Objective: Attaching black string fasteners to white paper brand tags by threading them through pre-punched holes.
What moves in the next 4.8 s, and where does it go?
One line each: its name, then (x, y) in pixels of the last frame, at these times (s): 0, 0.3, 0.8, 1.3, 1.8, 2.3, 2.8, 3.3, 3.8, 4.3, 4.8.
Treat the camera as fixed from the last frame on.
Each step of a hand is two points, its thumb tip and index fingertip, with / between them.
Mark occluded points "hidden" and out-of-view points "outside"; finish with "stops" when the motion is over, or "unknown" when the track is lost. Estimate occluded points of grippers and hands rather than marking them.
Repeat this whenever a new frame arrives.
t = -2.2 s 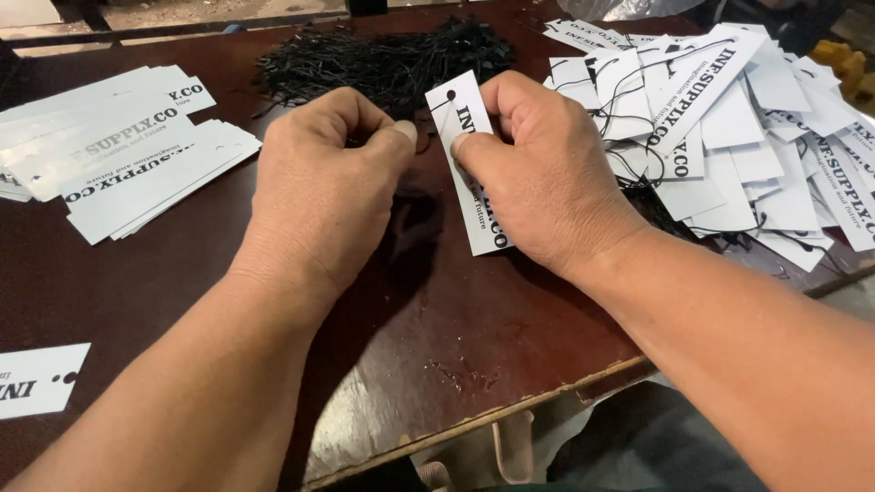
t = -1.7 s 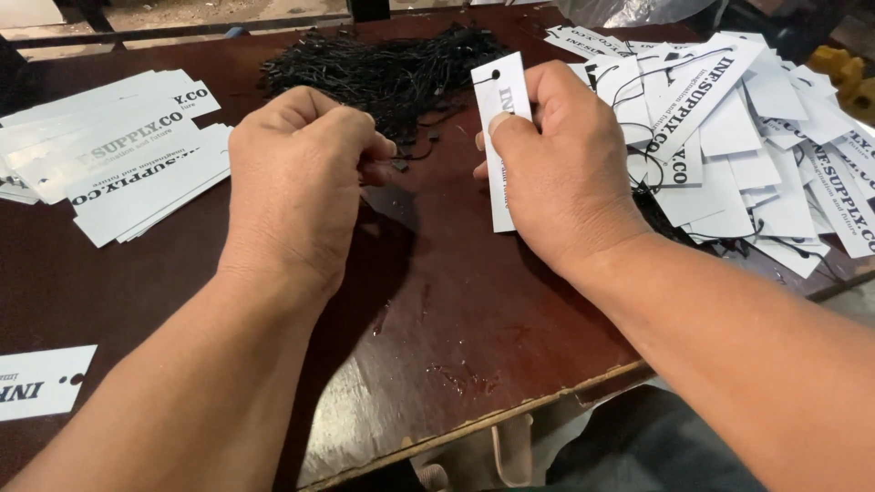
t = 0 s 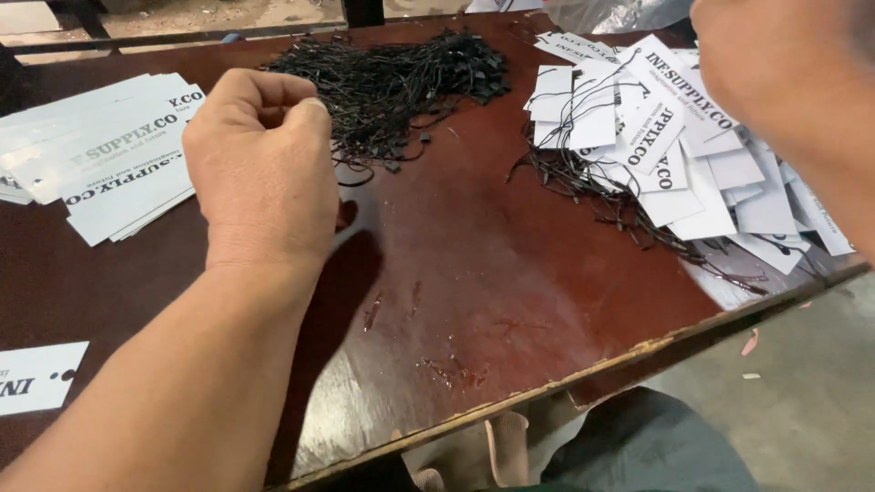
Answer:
black string fastener: hidden hidden (409, 174) (399, 153) (408, 141) (430, 117) (515, 127) (422, 188) (414, 166) (429, 155) (436, 180)
left hand: (302, 124)/(322, 105) (305, 131)/(321, 111) (321, 146)/(347, 129) (401, 165)/(410, 139) (392, 153)/(397, 157) (390, 150)/(394, 154) (351, 120)/(364, 130) (375, 140)/(381, 131) (409, 128)/(411, 74) (355, 95)/(349, 84) (194, 174)/(157, 173)
right hand: (792, 88)/(751, 56) (465, 115)/(433, 110) (428, 169)/(429, 162) (420, 152)/(440, 153) (420, 153)/(414, 119) (471, 98)/(476, 128) (538, 79)/(524, 93) (492, 85)/(497, 57) (422, 168)/(417, 165) (428, 147)/(432, 159) (434, 149)/(438, 166)

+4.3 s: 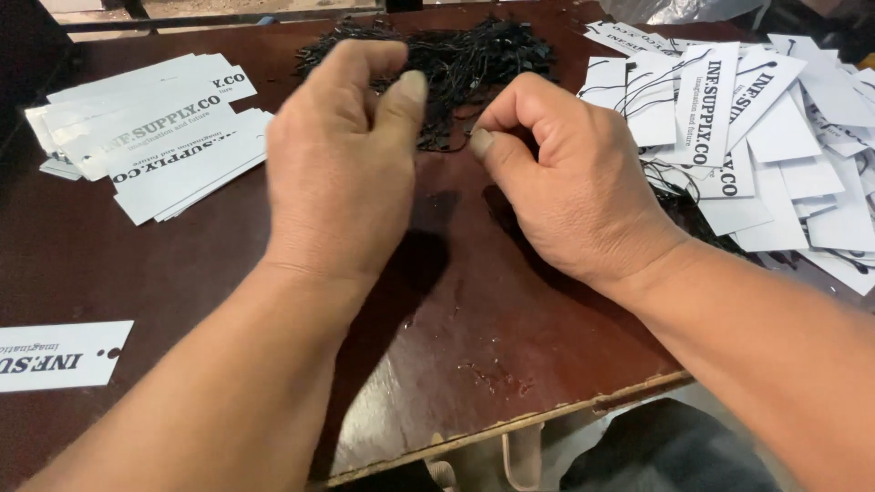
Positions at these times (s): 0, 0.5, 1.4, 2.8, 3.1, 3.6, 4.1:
white paper brand tag: hidden hidden (207, 41) (482, 168) (479, 163) (483, 172) (482, 175)
black string fastener: (481, 148) (485, 174) (483, 170) (509, 176) stops
left hand: (411, 80)/(402, 68) (235, 156)/(199, 154) (196, 95)/(208, 59) (485, 138)/(516, 114) (491, 131)/(509, 103) (495, 144)/(514, 102) (490, 152)/(513, 106)
right hand: (481, 139)/(484, 152) (486, 141)/(488, 159) (488, 142)/(487, 157) (518, 119)/(514, 134) (515, 128)/(514, 140) (521, 116)/(517, 134) (520, 115)/(519, 136)

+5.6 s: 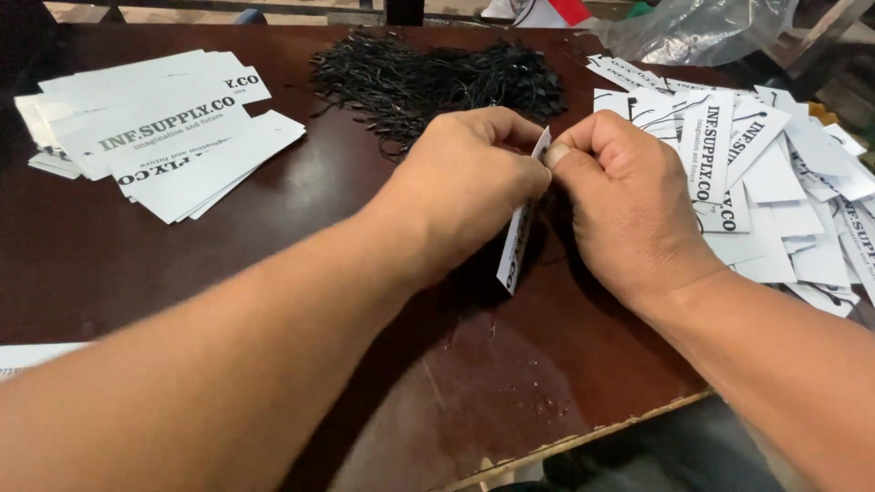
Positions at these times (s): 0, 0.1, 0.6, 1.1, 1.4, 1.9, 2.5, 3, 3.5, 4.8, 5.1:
white paper brand tag: (522, 215) (520, 210) (509, 222) (502, 222) (514, 225) (517, 225) (511, 239) (518, 246) (520, 249) (597, 177) (670, 145)
black string fastener: (550, 219) (543, 219) (542, 221) (543, 213) (541, 217) (547, 186) (537, 183) (542, 173) (534, 179) (597, 110) (678, 74)
left hand: (539, 179)/(559, 164) (533, 179)/(555, 163) (542, 170)/(548, 157) (549, 178)/(557, 154) (549, 165)/(555, 160) (529, 155)/(546, 163) (513, 152)/(529, 162) (521, 159)/(520, 174) (510, 155)/(507, 170) (427, 113)/(427, 124) (411, 111)/(419, 117)
right hand: (564, 159)/(553, 174) (558, 158)/(549, 172) (555, 164)/(553, 180) (551, 158)/(557, 179) (552, 163)/(558, 181) (553, 161)/(549, 178) (544, 168)/(548, 185) (550, 184)/(547, 180) (548, 191)/(535, 188) (638, 149)/(636, 108) (715, 119)/(718, 88)

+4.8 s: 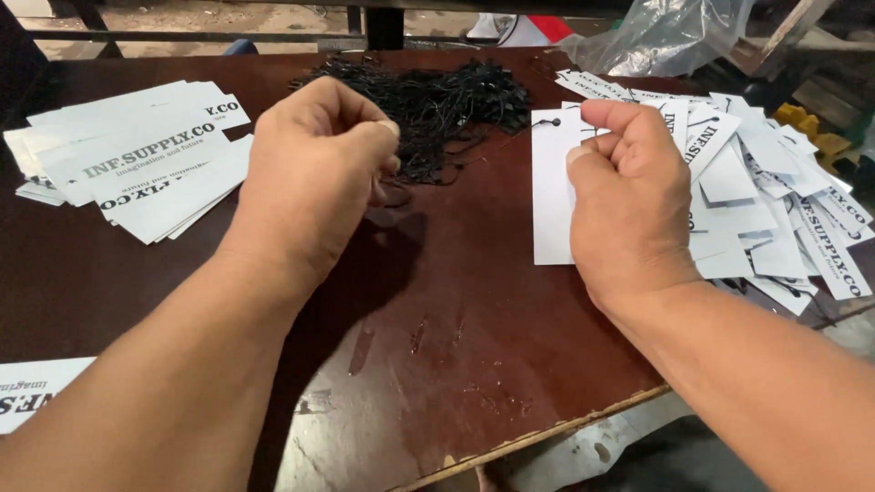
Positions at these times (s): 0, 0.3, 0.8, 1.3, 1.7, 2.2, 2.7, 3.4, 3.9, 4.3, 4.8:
white paper brand tag: (555, 187) (622, 155) (722, 122) (740, 105) stops
black string fastener: (547, 124) (619, 88) hidden hidden hidden hidden hidden hidden hidden hidden hidden
black string fastener: hidden hidden hidden hidden (452, 184) (452, 182) (456, 181) (613, 152) (529, 168) (571, 161) (516, 128)
left hand: (381, 134)/(382, 144) (369, 133)/(377, 139) (350, 149)/(372, 148) (365, 159)/(377, 159) (375, 161)/(383, 160) (372, 160)/(383, 159) (374, 161)/(384, 155) (404, 155)/(414, 152) (500, 184)/(502, 183) (570, 180)/(566, 166) (389, 127)/(413, 128)
right hand: (587, 159)/(583, 121) (657, 128)/(655, 100) (775, 91)/(766, 66) (501, 167)/(478, 153) (480, 176)/(483, 180) (492, 181)/(495, 190) (495, 179)/(509, 194) (644, 126)/(626, 120) (597, 115)/(572, 105) (587, 115)/(560, 107) (640, 145)/(622, 141)

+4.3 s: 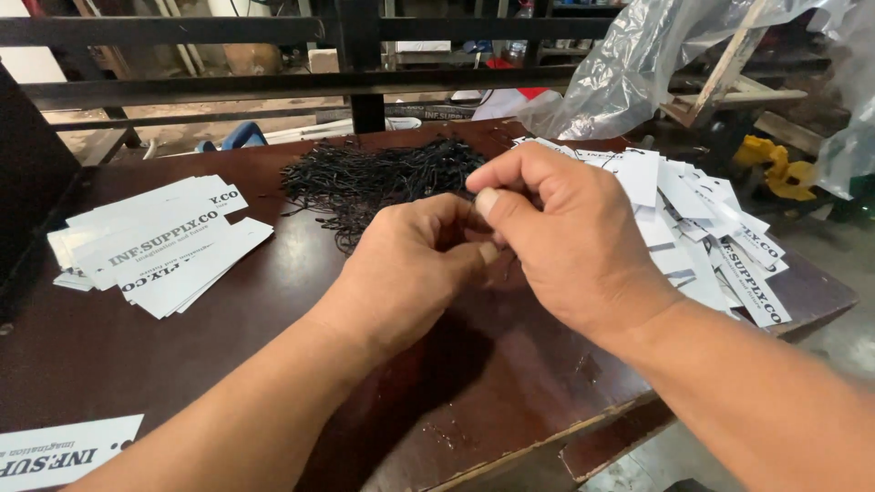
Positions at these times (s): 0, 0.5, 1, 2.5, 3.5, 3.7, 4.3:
black string fastener: (489, 235) (450, 209) (452, 218) (416, 272) (410, 280) (409, 280) (454, 299)
left hand: (491, 249)/(491, 237) (349, 216)/(370, 214) (348, 223)/(351, 240) (409, 259)/(402, 284) (400, 258)/(387, 294) (400, 256)/(387, 293) (226, 252)/(210, 253)
right hand: (496, 201)/(475, 195) (550, 216)/(536, 213) (567, 213)/(556, 209) (418, 268)/(427, 281) (422, 283)/(434, 292) (421, 282)/(430, 290) (448, 246)/(444, 264)

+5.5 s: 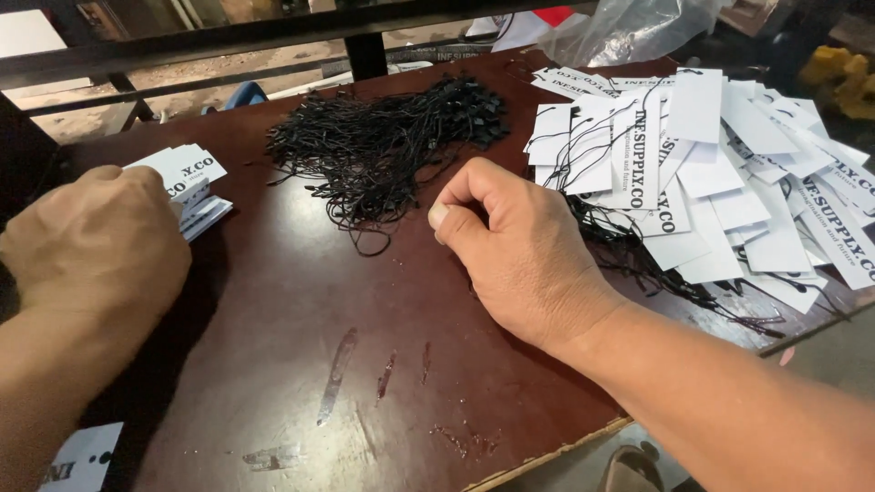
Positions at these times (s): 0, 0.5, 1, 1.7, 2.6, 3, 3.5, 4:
white paper brand tag: (157, 180) (159, 177) (336, 235) (412, 276) (468, 250) (455, 313) (472, 338) (417, 314)
black string fastener: (458, 253) (464, 261) (459, 256) (438, 230) (430, 182) (381, 218) (361, 225) (390, 233)
left hand: (150, 214)/(149, 216) (172, 213)/(162, 222) (323, 216)/(344, 186) (420, 228)/(444, 212) (369, 180)/(368, 195) (288, 178)/(291, 184) (253, 158)/(247, 171) (176, 143)/(169, 155)
right hand: (442, 212)/(449, 235) (444, 210)/(451, 236) (448, 208)/(449, 227) (447, 209)/(445, 228) (475, 191)/(478, 212) (463, 196)/(458, 210) (434, 252)/(440, 256) (465, 231)/(478, 252)

